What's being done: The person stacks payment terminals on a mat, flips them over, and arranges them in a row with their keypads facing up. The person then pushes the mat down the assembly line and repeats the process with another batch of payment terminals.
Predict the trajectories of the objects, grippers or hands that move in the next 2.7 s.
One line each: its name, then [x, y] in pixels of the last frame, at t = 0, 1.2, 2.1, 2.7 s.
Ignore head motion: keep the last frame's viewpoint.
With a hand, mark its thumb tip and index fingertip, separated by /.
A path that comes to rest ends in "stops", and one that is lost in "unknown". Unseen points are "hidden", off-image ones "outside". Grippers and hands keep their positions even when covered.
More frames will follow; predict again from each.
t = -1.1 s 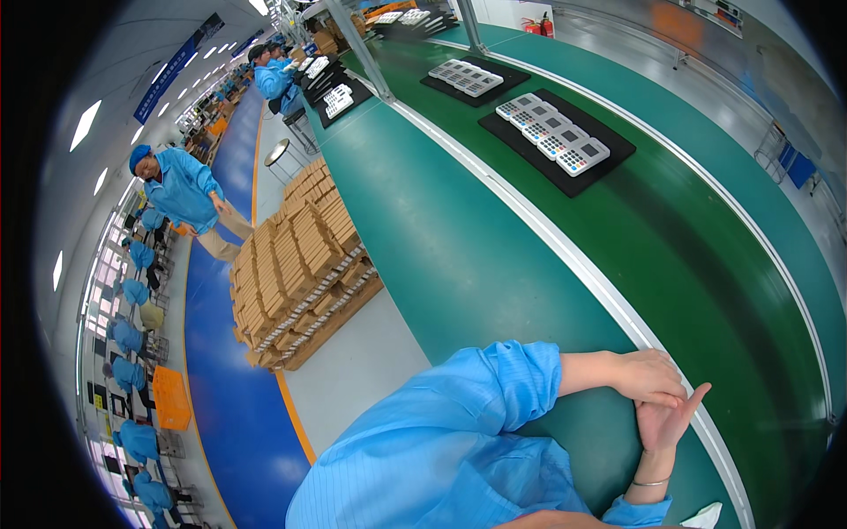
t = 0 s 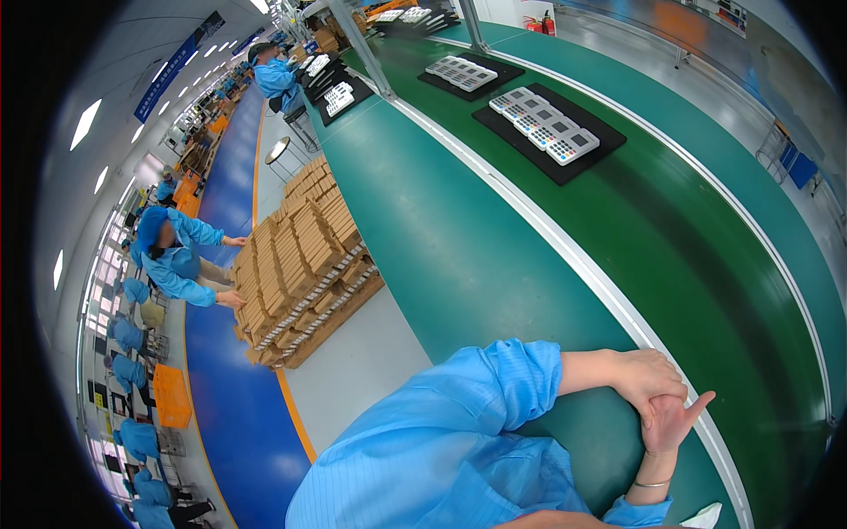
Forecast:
left hand: [644, 429]/[675, 398] [708, 395]/[717, 367] [700, 335]/[716, 313] [684, 445]/[704, 435]
right hand: [712, 391]/[662, 361] [714, 383]/[684, 337] [667, 353]/[672, 319] [712, 382]/[678, 364]

